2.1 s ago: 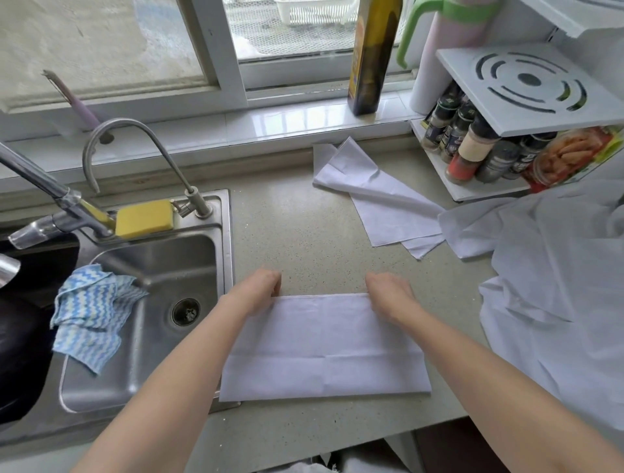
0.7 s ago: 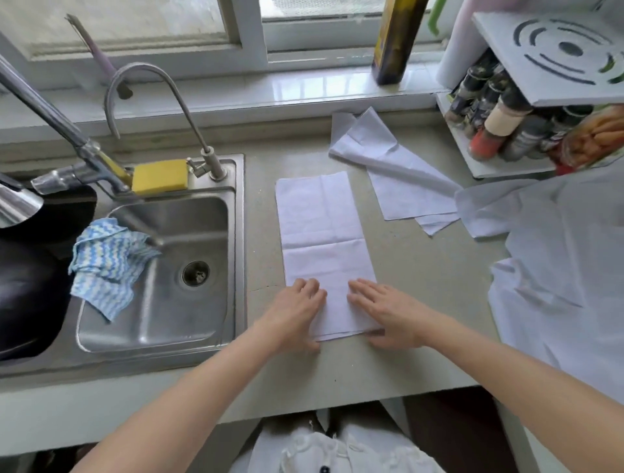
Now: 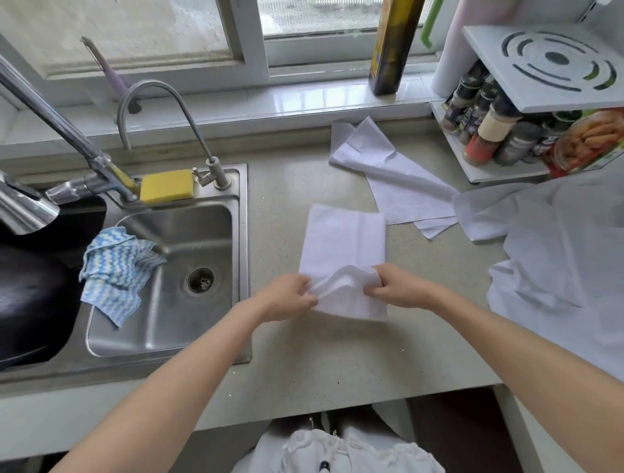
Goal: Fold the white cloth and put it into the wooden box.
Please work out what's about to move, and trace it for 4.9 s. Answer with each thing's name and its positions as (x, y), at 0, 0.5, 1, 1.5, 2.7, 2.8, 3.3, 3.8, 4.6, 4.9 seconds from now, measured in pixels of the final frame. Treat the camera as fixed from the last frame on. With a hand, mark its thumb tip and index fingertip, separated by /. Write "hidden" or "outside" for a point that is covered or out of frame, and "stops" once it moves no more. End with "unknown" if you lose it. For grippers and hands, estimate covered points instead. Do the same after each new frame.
white cloth: (344, 260) (345, 272) (345, 273) (345, 273) (344, 271) (344, 268) (348, 279) (347, 277) (350, 274) (343, 273)
left hand: (313, 298)/(302, 301) (309, 260)/(310, 265) (308, 264)/(302, 263) (304, 259)/(303, 264) (316, 307)/(329, 273) (302, 302)/(329, 271) (319, 302)/(315, 272) (308, 256)/(302, 263) (301, 257)/(305, 255) (302, 256)/(302, 255)
right hand: (369, 289)/(368, 292) (381, 259)/(380, 265) (386, 251)/(386, 256) (386, 251)/(384, 256) (376, 309)/(366, 282) (385, 300)/(363, 271) (382, 283)/(385, 287) (390, 266)/(392, 275) (386, 262)/(393, 249) (357, 279)/(364, 250)

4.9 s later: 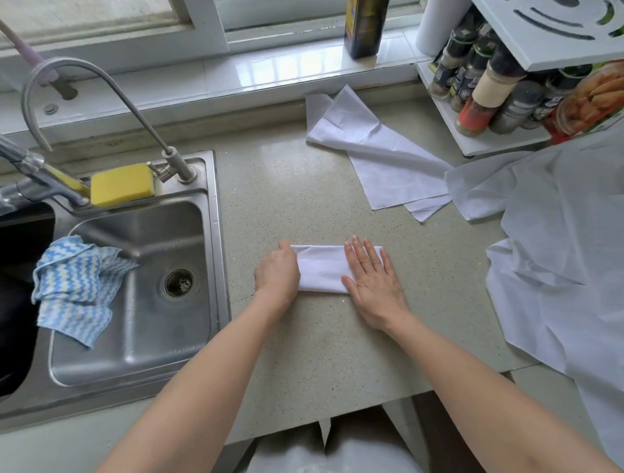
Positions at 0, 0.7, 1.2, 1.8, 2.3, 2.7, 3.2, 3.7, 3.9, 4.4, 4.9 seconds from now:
white cloth: (330, 268) (338, 270) (325, 288) outside hidden hidden hidden outside outside hidden hidden
left hand: (283, 252)/(283, 250) (315, 255)/(315, 238) (297, 280)/(296, 281) outside unknown
right hand: (345, 273)/(351, 241) (364, 264)/(356, 245) (351, 275)/(358, 271) outside unknown

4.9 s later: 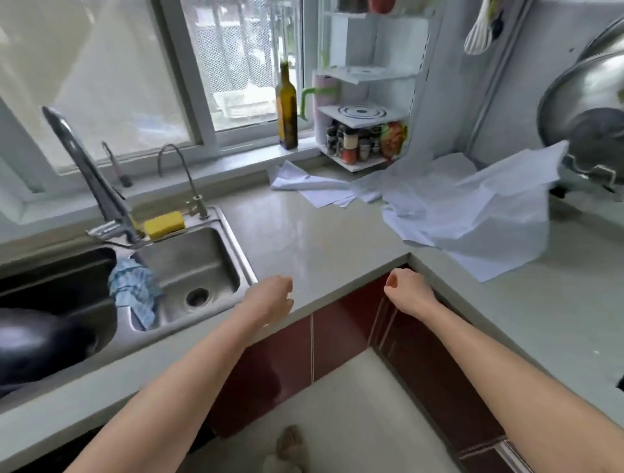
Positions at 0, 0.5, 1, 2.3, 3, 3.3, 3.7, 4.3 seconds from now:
white cloth: (317, 187) (317, 187) (317, 187) (311, 193) (309, 224) (290, 144) (321, 215) (331, 250)
left hand: (291, 294)/(290, 285) (298, 222)/(298, 213) (300, 213)/(294, 207) (293, 137)/(294, 150) (262, 166)/(264, 169) (252, 142)/(265, 122) (288, 241)/(295, 243) (300, 271)/(292, 274)
right hand: (389, 286)/(387, 287) (364, 219)/(362, 223) (335, 196)/(323, 194) (314, 168)/(314, 166) (329, 176)/(325, 178) (333, 129)/(317, 121) (352, 226)/(347, 228) (374, 237)/(372, 244)

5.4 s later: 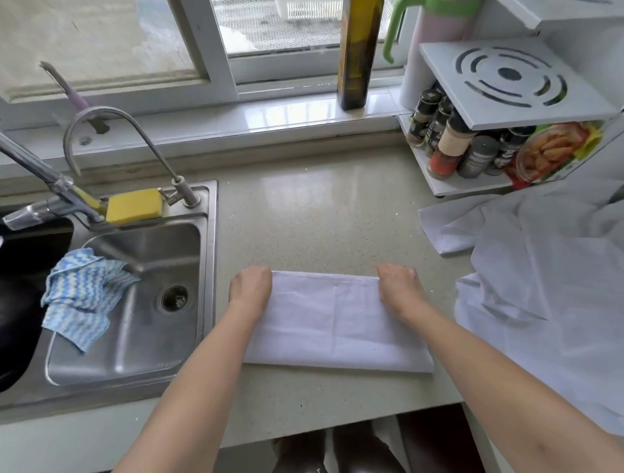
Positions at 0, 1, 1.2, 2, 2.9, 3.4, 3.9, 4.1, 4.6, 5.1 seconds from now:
white cloth: (334, 321) (335, 321) (335, 321) (330, 318) (330, 320) (364, 322) (331, 330) (321, 322) stops
left hand: (253, 277)/(259, 279) (251, 274)/(257, 274) (251, 274)/(258, 274) (296, 324)/(290, 294) (322, 364)/(326, 283) (364, 372)/(355, 284) (292, 366)/(284, 287) (283, 379)/(276, 302) (284, 367)/(274, 307) (288, 358)/(289, 319)
right hand: (391, 278)/(380, 271) (393, 277)/(382, 269) (393, 277)/(383, 269) (325, 341)/(336, 309) (397, 327)/(406, 328) (444, 312)/(461, 326) (362, 289)/(363, 285) (312, 315)/(312, 301) (297, 334)/(293, 317) (306, 346)/(296, 338)

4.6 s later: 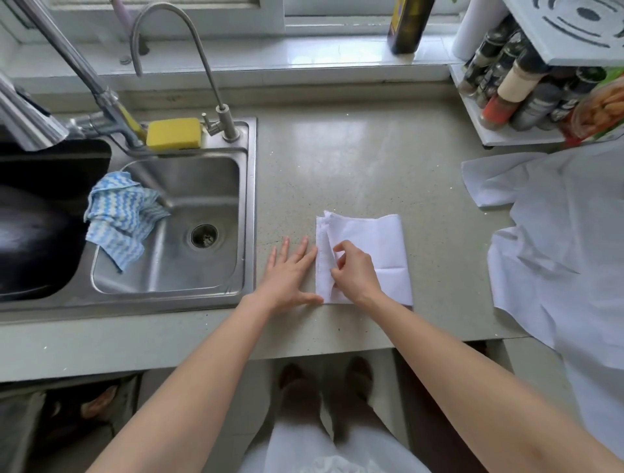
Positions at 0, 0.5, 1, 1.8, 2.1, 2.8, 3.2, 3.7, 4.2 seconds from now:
white cloth: (364, 257) (363, 256) (363, 259) (363, 259) (362, 261) (360, 261) (356, 267) stops
left hand: (324, 296)/(316, 240) (329, 286)/(331, 251) (330, 294)/(335, 279) (346, 289)/(355, 221) (353, 300)/(352, 222) (348, 300)/(352, 220) (330, 281)/(368, 224) (333, 306)/(344, 273) (323, 253)/(324, 263)
right hand: (338, 267)/(334, 251) (349, 275)/(338, 268) (413, 305)/(416, 296) (405, 215)/(401, 195) (392, 216)/(385, 206) (387, 220)/(385, 191) (397, 252)/(382, 244) (392, 337)/(388, 326) (393, 263)/(401, 279)

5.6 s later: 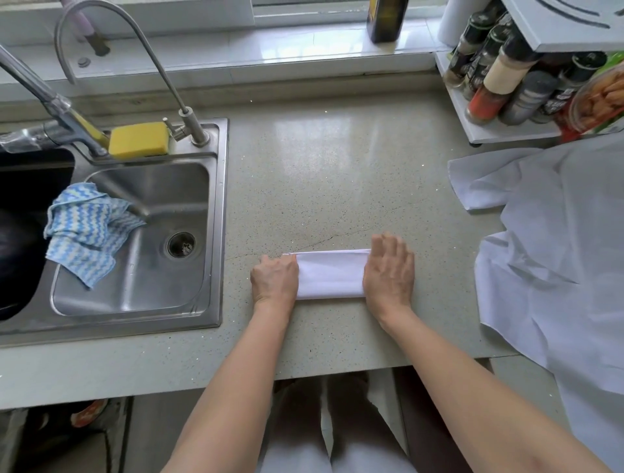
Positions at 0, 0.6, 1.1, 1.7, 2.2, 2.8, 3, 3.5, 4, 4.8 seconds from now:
white cloth: (331, 274) (329, 275) (330, 279) outside outside hidden hidden outside outside hidden
left hand: (278, 265)/(283, 268) (317, 277)/(307, 244) (296, 268)/(290, 270) outside unknown
right hand: (379, 262)/(378, 242) (330, 280)/(331, 246) (358, 255)/(356, 255) outside outside unknown

